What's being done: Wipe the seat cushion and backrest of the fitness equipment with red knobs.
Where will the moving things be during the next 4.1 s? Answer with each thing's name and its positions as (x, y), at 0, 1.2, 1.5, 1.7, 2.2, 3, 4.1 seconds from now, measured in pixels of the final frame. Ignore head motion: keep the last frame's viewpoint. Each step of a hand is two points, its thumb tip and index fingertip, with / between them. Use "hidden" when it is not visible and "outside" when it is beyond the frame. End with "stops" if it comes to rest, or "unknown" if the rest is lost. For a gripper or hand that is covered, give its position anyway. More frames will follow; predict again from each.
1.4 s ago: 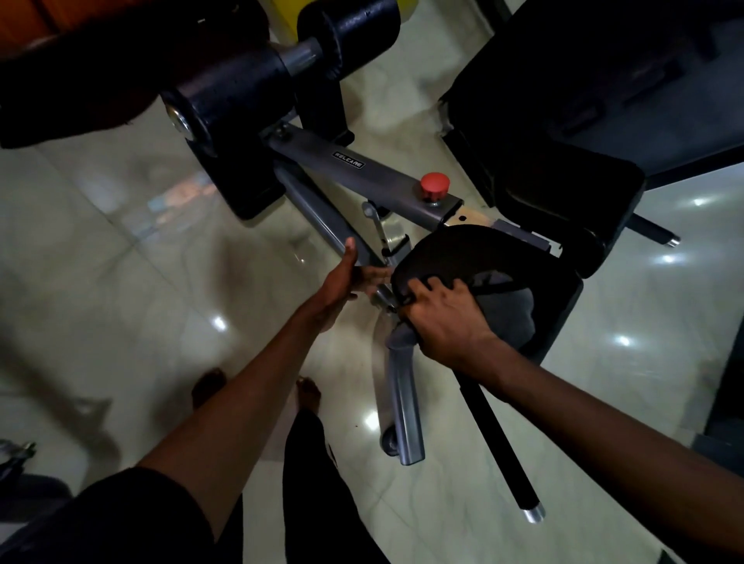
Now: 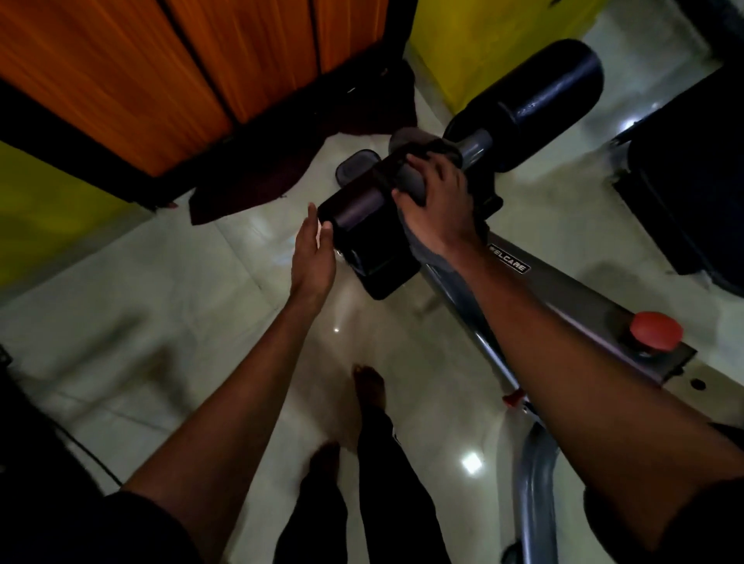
grey cleaning cloth: (421, 192) (403, 207) (374, 221) (403, 195) (418, 185) (396, 210) (395, 235)
left hand: (327, 223)/(314, 205) (327, 208)/(325, 199) (327, 211)/(340, 210) (326, 205)/(335, 217) (328, 203)/(343, 210) (346, 193)/(350, 191) (369, 187)/(359, 179)
right hand: (399, 194)/(412, 165) (389, 210)/(399, 167) (364, 233)/(368, 192) (393, 187)/(410, 157) (404, 176)/(429, 154) (381, 214)/(407, 184) (406, 216)/(440, 221)

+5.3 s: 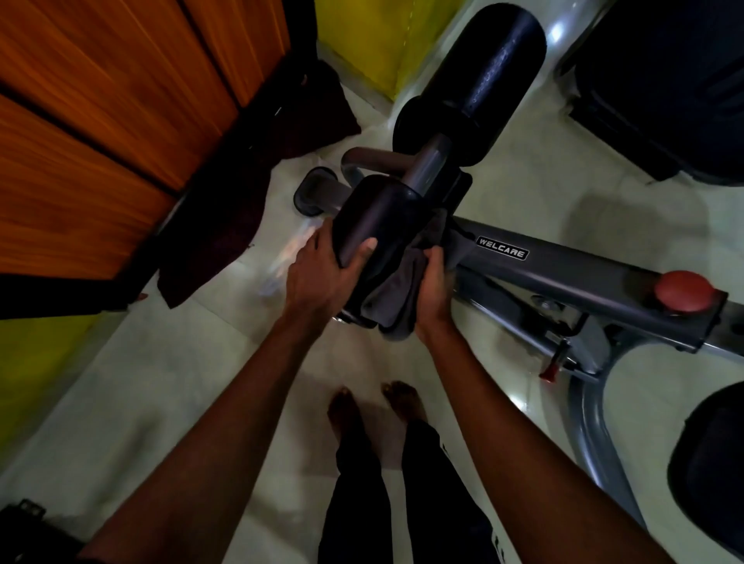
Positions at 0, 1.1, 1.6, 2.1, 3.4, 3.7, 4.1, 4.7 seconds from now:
grey cleaning cloth: (409, 277) (497, 164) (495, 105) (490, 98) (499, 71) (522, 48) (510, 66) (520, 62)
left hand: (371, 243)/(338, 224) (422, 147)/(417, 128) (431, 107)/(415, 96) (429, 103)/(415, 91) (411, 104)/(375, 147) (430, 74)/(425, 85) (422, 64)/(414, 116) (424, 67)/(417, 97)
right hand: (421, 245)/(414, 253) (522, 136)/(531, 128) (491, 92)/(499, 56) (482, 94)/(483, 64) (487, 80)/(483, 49) (508, 39)/(512, 18) (495, 59)/(495, 35) (520, 49)/(518, 27)

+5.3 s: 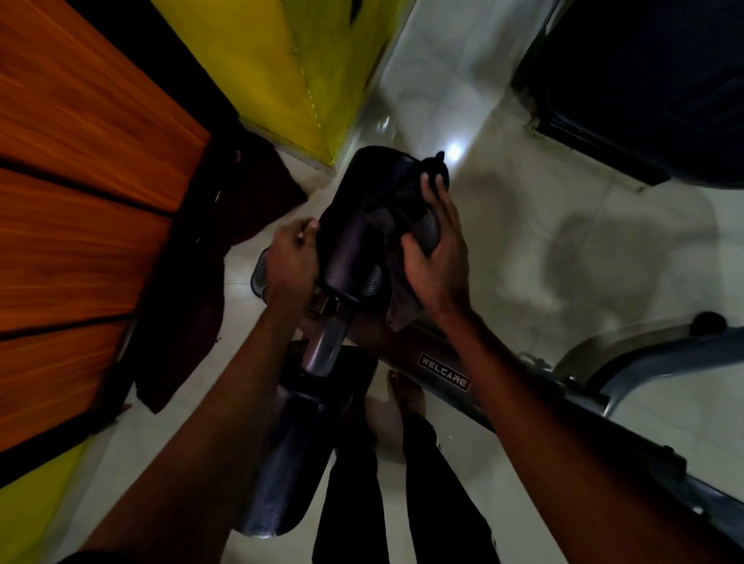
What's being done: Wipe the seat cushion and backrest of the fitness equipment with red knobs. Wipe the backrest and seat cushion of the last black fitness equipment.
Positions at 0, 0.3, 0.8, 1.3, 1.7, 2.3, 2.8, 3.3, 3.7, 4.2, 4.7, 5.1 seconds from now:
grey cleaning cloth: (410, 233) (404, 240) (416, 246) (417, 263) (411, 254) (412, 255) (417, 236) (424, 245) (35, 323) hidden hidden hidden
left hand: (319, 221)/(318, 233) (339, 221)/(330, 218) (345, 228)/(328, 217) (325, 222)/(320, 219) (365, 230)/(342, 225) (358, 217)/(335, 202) (356, 228)/(335, 200) (263, 258)/(245, 224) unknown
right hand: (406, 236)/(423, 181) (402, 237)/(423, 183) (425, 233)/(431, 216) (434, 241)/(432, 242) (425, 229)/(437, 217) (418, 234)/(435, 203) (418, 205)/(436, 195) (401, 187)/(429, 179) unknown

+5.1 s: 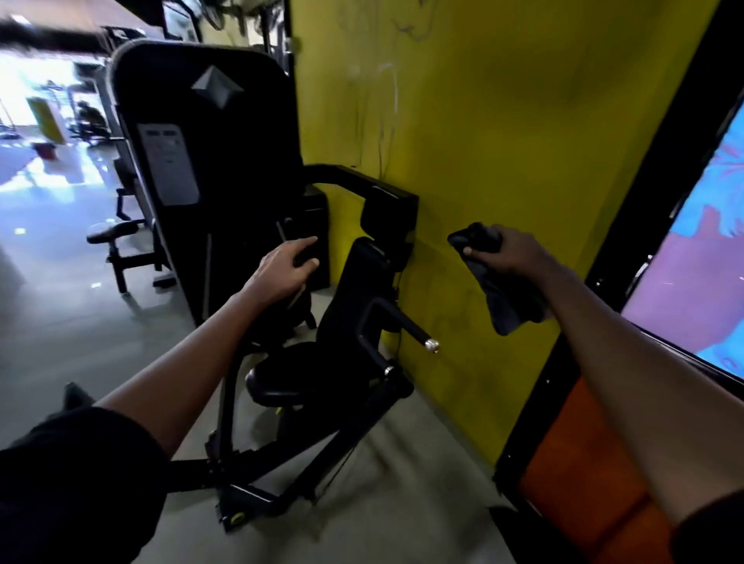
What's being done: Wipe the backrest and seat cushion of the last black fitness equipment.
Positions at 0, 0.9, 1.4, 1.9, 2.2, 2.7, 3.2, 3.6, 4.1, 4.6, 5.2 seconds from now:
grey cleaning cloth: (498, 281) (405, 215) (382, 214) (401, 208) (409, 205) (403, 206) (387, 200) (383, 207) (387, 224) (394, 222) (399, 224)
left hand: (317, 261)/(314, 238) (290, 203)/(294, 188) (296, 186)/(303, 174) (335, 192)/(341, 181) (351, 210)/(356, 205) (365, 251)/(361, 243) (361, 255)/(360, 246) (356, 251)/(358, 251) (357, 253)/(356, 255) (364, 254)/(359, 240) (364, 254)/(360, 242)
right hand: (466, 250)/(476, 239) (382, 189)/(398, 187) (367, 193)/(384, 192) (384, 192)/(400, 185) (385, 200)/(399, 193) (379, 206)/(389, 191) (369, 210)/(370, 193) (361, 219)/(364, 210) (369, 236)/(366, 229) (377, 235)/(373, 218) (386, 231)/(396, 208)

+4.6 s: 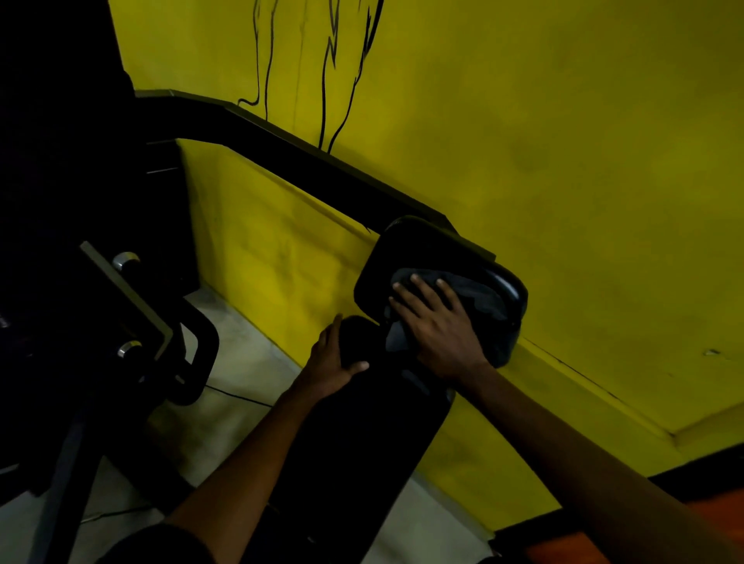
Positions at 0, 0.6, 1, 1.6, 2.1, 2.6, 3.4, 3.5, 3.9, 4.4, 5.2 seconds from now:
grey cleaning cloth: (459, 312) (495, 336) (489, 339) (480, 373) (440, 385) (407, 372) (333, 398) (337, 399) (308, 427) (295, 459) (326, 455)
left hand: (368, 363)/(337, 316) (367, 363)/(339, 319) (366, 364)/(338, 320) (365, 365)/(338, 320) (342, 375)/(321, 340) (302, 464)/(296, 422) (262, 560)/(248, 506) (262, 559)/(250, 505) (252, 559)/(234, 517) (251, 555)/(230, 515) (250, 557)/(227, 523)
right hand: (412, 336)/(398, 294) (445, 337)/(480, 292) (459, 340)/(501, 296) (445, 382)/(427, 343) (400, 402)/(386, 352) (369, 389)/(359, 345) (306, 429)/(302, 403) (307, 433)/(300, 406) (301, 467)/(278, 443) (285, 494)/(291, 488) (302, 493)/(297, 475)

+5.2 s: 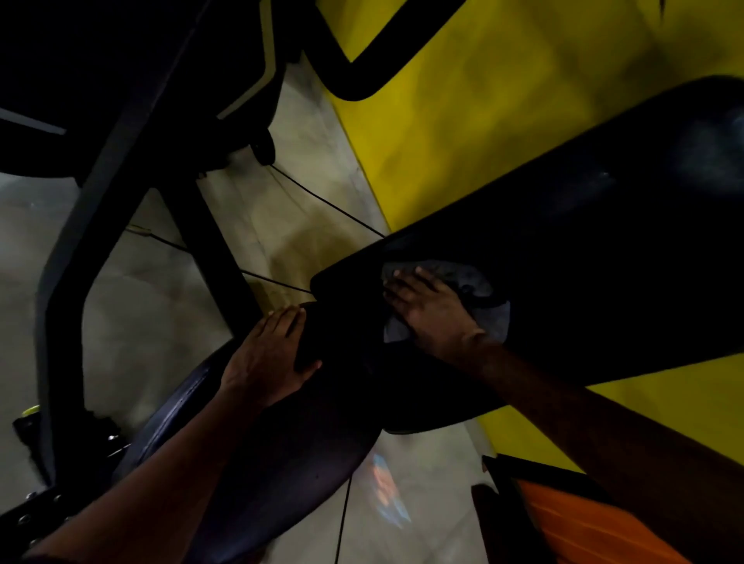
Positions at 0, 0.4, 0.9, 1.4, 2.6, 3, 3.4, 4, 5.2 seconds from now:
grey cleaning cloth: (451, 300) (506, 303) (677, 257) outside (593, 367) (575, 370) (485, 395) (413, 423) (419, 358)
left hand: (318, 361)/(296, 311) (325, 351)/(312, 307) (464, 262)/(498, 210) (471, 279)/(504, 214) (453, 294)/(501, 241) (442, 321)/(490, 269) (401, 346)/(454, 299) (393, 356)/(438, 307) (311, 362)/(314, 313)
right hand: (406, 326)/(397, 304) (472, 340)/(447, 293) (598, 264)/(607, 189) (672, 294)/outside (564, 358)/(661, 351) (604, 352)/(670, 373) (502, 380)/(555, 391) (414, 416)/(464, 417) (383, 369)/(381, 365)

